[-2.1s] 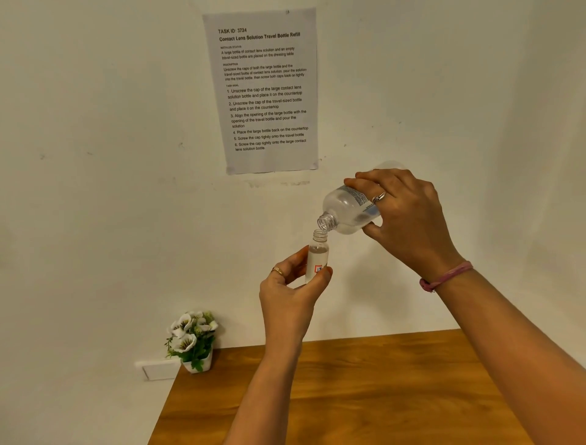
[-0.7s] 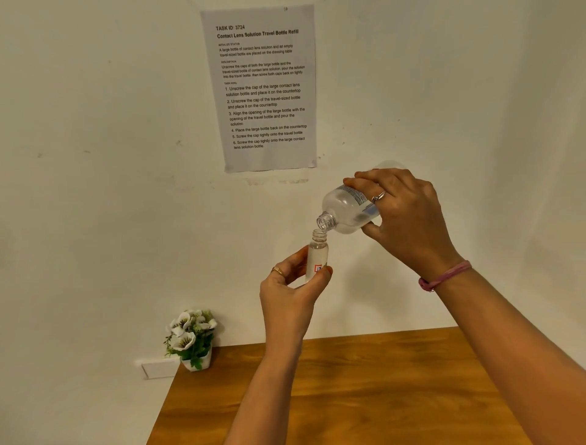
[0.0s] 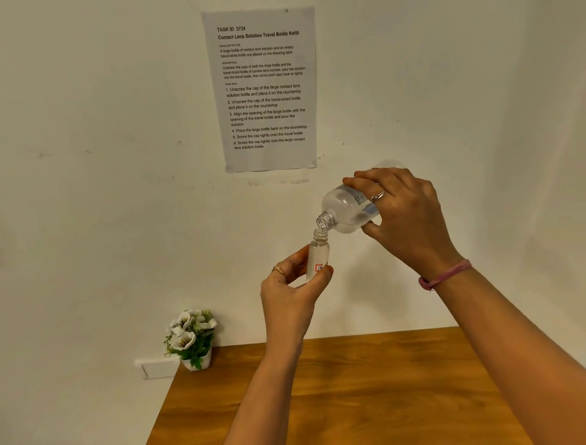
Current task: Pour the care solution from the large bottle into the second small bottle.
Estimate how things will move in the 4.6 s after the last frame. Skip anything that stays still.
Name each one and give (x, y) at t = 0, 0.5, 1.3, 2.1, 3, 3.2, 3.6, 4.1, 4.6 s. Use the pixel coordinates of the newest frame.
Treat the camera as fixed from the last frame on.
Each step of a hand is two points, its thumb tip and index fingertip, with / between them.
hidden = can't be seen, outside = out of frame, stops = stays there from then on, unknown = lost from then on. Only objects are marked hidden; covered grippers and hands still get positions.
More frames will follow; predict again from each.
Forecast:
large clear solution bottle: (359, 201) (359, 202) (360, 203) (363, 205) (375, 223) (388, 235) (408, 309) (429, 372) (432, 411)
small clear travel bottle: (318, 257) (318, 257) (319, 258) (325, 259) (340, 262) (356, 269) (399, 336) (409, 438) outside
left hand: (331, 264)/(312, 245) (331, 265)/(314, 246) (332, 266)/(315, 247) (337, 266)/(319, 248) (353, 271)/(332, 252) (369, 278)/(348, 258) (411, 349)/(393, 326) outside/(399, 428) outside
right hand: (361, 217)/(352, 179) (361, 218)/(352, 180) (363, 220)/(354, 181) (366, 219)/(358, 182) (371, 241)/(373, 196) (381, 260)/(387, 213) (403, 329)/(414, 284) (425, 392)/(437, 346) (429, 434)/(435, 387)

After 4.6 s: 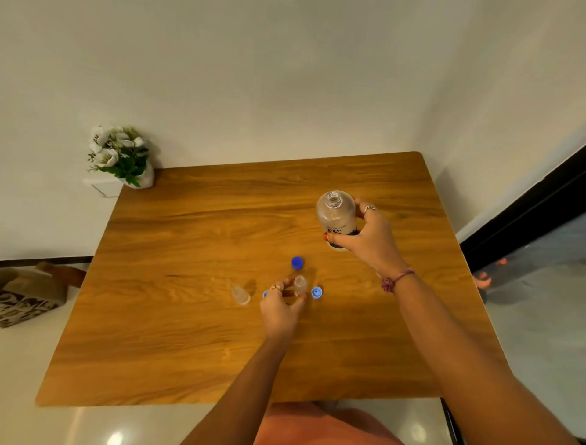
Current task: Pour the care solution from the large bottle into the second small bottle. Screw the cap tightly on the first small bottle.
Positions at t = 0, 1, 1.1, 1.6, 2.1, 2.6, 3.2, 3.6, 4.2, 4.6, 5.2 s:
large clear solution bottle: (337, 217) (300, 221) (285, 220) (252, 243) stops
small clear travel bottle: (300, 285) (294, 295) stops
small clear travel bottle: (240, 295) (240, 295) (240, 295) (240, 295) (240, 295) (240, 295) (240, 295) (240, 295) (239, 292) (225, 269) (192, 231)
small light blue cap: (266, 295) (266, 295) (266, 295) (266, 295) (266, 295) (266, 295) (266, 295) (262, 291) (255, 284) (251, 279) (240, 238)
left hand: (305, 291)/(293, 278) (283, 305)/(266, 281) (269, 304)/(254, 279) (216, 297)/(208, 274) (208, 292)/(206, 269) (209, 294)/(208, 271) (234, 312)/(224, 284) (243, 305)/(233, 282) (243, 299)/(239, 285) (230, 279)/(220, 263) (203, 244)/(191, 223)
right hand: (324, 233)/(346, 198) (286, 239)/(307, 202) (272, 237)/(294, 202) (243, 260)/(261, 233) (240, 266)/(262, 239) (257, 260)/(272, 238) (266, 318)/(266, 288) (264, 306)/(265, 283) (261, 301)/(259, 289) (242, 281)/(248, 268) (222, 244)/(234, 220)

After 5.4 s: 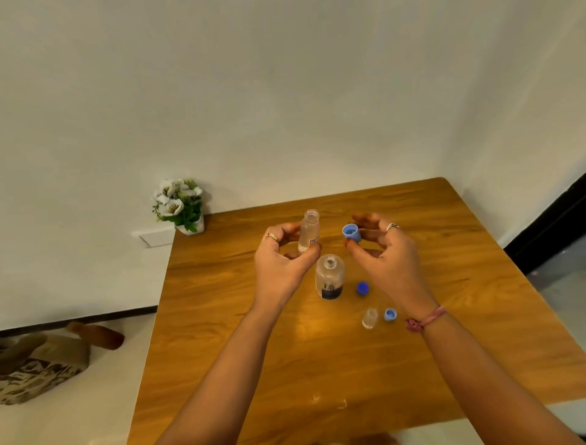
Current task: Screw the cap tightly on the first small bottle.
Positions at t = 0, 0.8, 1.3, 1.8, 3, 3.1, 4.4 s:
small clear travel bottle: (309, 231) (358, 87) (362, 14) outside (352, 1) (350, 1) (340, 21)
small light blue cap: (352, 232) (390, 53) outside outside outside outside outside
left hand: (319, 243)/(302, 224) (370, 106)/(352, 82) (370, 45)/(343, 22) (379, 8)/outside (365, 24)/(332, 10) (362, 25)/(330, 10) (354, 40)/(320, 26)
right hand: (345, 240)/(353, 214) (393, 59)/(394, 26) outside outside outside outside outside

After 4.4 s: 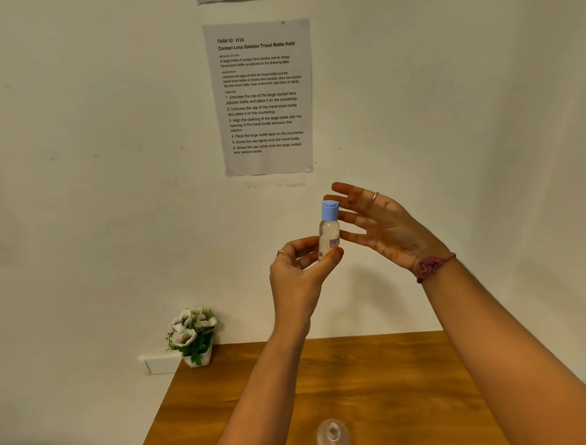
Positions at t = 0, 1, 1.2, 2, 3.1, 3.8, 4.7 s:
small clear travel bottle: (329, 236) (330, 238) (328, 240) (328, 247) (317, 342) outside outside
small light blue cap: (330, 210) (332, 213) (328, 215) (326, 222) (317, 321) (335, 440) outside
left hand: (339, 247)/(316, 236) (339, 252)/(321, 238) (337, 255)/(321, 240) (336, 261)/(312, 237) (328, 353)/(314, 329) outside/(330, 444) outside
right hand: (351, 201)/(333, 188) (338, 219)/(326, 203) (338, 215)/(326, 198) (331, 220)/(316, 209) (371, 318)/(368, 304) (396, 420)/(392, 407) outside

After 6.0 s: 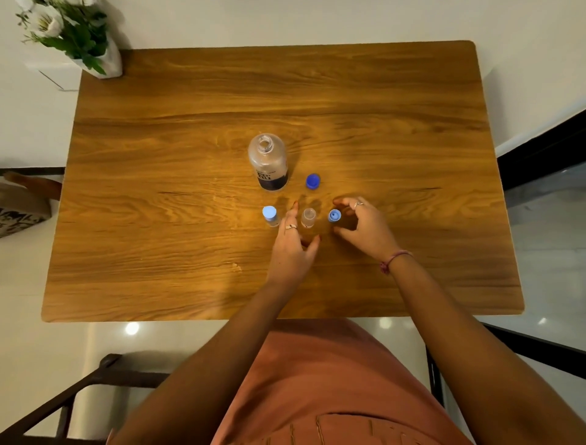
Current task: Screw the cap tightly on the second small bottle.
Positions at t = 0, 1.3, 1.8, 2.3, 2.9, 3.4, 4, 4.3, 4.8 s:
small clear travel bottle: (309, 217) (319, 185) (285, 77) outside hidden hidden hidden hidden hidden
small light blue cap: (334, 216) (352, 172) (332, 58) outside hidden hidden hidden hidden hidden
left hand: (317, 235)/(295, 201) (325, 198)/(314, 177) (298, 104)/(277, 67) outside unknown
right hand: (334, 228)/(334, 201) (345, 182)/(348, 159) (322, 77)/(334, 37) outside unknown

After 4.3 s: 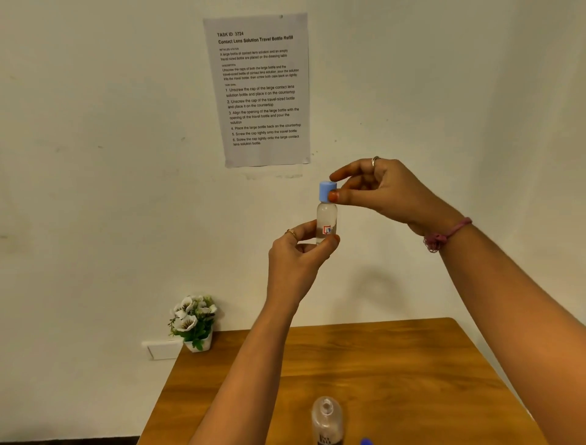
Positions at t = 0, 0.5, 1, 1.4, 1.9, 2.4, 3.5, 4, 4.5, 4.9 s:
small clear travel bottle: (326, 219) (326, 222) (325, 223) (325, 222) (320, 224) (321, 228) (322, 245) (335, 291) (353, 379) outside
small light blue cap: (327, 191) (326, 195) (326, 195) (325, 195) (319, 198) (321, 201) (324, 219) (338, 268) (353, 359) (365, 429)
left hand: (333, 236)/(321, 219) (333, 238)/(321, 221) (332, 236)/(318, 221) (331, 236)/(317, 220) (328, 236)/(316, 223) (329, 241)/(318, 227) (335, 261)/(308, 234) (308, 340)/(296, 319) (312, 385)/(304, 366) (306, 417)/(304, 392)
right hand: (332, 195)/(329, 177) (329, 191)/(330, 171) (339, 187)/(331, 170) (338, 189)/(330, 172) (320, 205)/(320, 181) (327, 205)/(314, 192) (323, 224)/(319, 207) (336, 275)/(333, 259) (350, 367)/(353, 348) (364, 440)/(363, 419)

